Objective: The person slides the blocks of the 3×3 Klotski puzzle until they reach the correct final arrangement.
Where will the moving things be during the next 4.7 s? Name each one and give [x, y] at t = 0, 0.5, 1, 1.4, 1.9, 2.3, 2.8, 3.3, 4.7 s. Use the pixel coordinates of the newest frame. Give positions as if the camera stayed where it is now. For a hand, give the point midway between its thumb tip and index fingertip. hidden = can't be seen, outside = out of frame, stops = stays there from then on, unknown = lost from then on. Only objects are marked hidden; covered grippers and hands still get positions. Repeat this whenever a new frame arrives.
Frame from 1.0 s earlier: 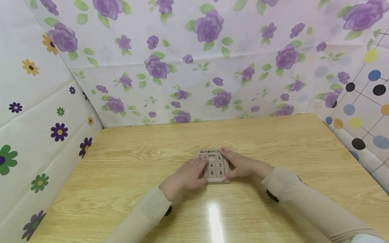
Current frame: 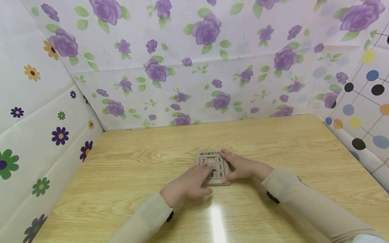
number 3 puzzle tile: [220, 167] [220, 167] [220, 167] [218, 167] [212, 166] [211, 166] hidden hidden hidden
number 4 puzzle tile: [211, 165] [211, 160] [211, 160] [211, 160] [211, 160] [211, 160] [211, 160] [211, 160] [218, 161]
left hand: [210, 176] [211, 170] [217, 176] [216, 177] [210, 176] [211, 175] [216, 170] [216, 175] [219, 170]

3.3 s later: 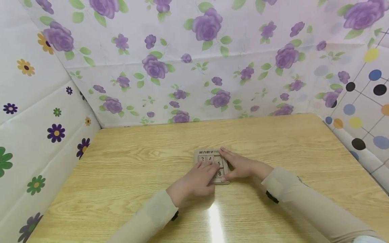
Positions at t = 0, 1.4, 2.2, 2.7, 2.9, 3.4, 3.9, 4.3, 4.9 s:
left hand: [214, 174] [218, 169] [214, 172] [212, 172] [212, 170] [213, 166] [214, 164] [212, 162] [215, 167]

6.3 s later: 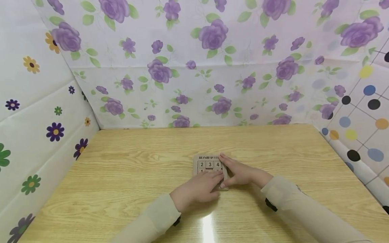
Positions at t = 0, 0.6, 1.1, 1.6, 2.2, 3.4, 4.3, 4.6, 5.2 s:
number 3 puzzle tile: [210, 164] [210, 164] [210, 164] [210, 164] [210, 164] [212, 164] [218, 164] stops
number 4 puzzle tile: [218, 164] [218, 164] [218, 164] [218, 166] [219, 172] stops
left hand: [219, 182] [213, 182] [214, 179] [217, 175] [218, 184] [217, 173] [221, 175] [218, 175] [206, 173]

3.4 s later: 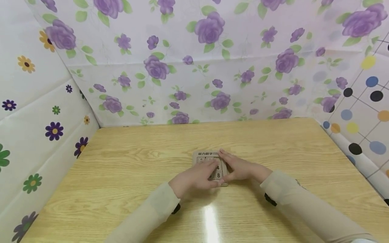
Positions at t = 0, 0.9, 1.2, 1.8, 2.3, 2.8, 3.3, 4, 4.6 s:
number 2 puzzle tile: [201, 160] [201, 160] [201, 160] [202, 160] [209, 160] stops
left hand: [216, 169] [220, 171] [217, 171] [205, 170] [211, 170] [207, 172] [203, 178] [204, 171] [211, 175]

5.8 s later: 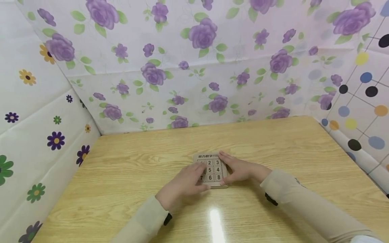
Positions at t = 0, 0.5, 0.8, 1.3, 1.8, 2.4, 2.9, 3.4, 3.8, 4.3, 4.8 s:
number 1 puzzle tile: [201, 162] [201, 162] [201, 162] [201, 163] [201, 169] [202, 170] [202, 171] [202, 171] hidden hidden hidden
number 2 puzzle tile: [210, 163] [210, 163] [210, 163] [210, 163] [210, 163] [205, 163] [201, 163] stops

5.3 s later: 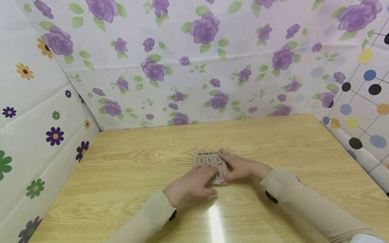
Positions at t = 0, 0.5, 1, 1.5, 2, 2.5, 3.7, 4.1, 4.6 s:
number 5 puzzle tile: [209, 161] [209, 161] [209, 161] [209, 161] [209, 161] [213, 160] [217, 160] stops
left hand: [215, 178] [211, 176] [215, 172] [215, 176] [213, 173] [215, 170] [206, 168] [204, 168] [199, 172]

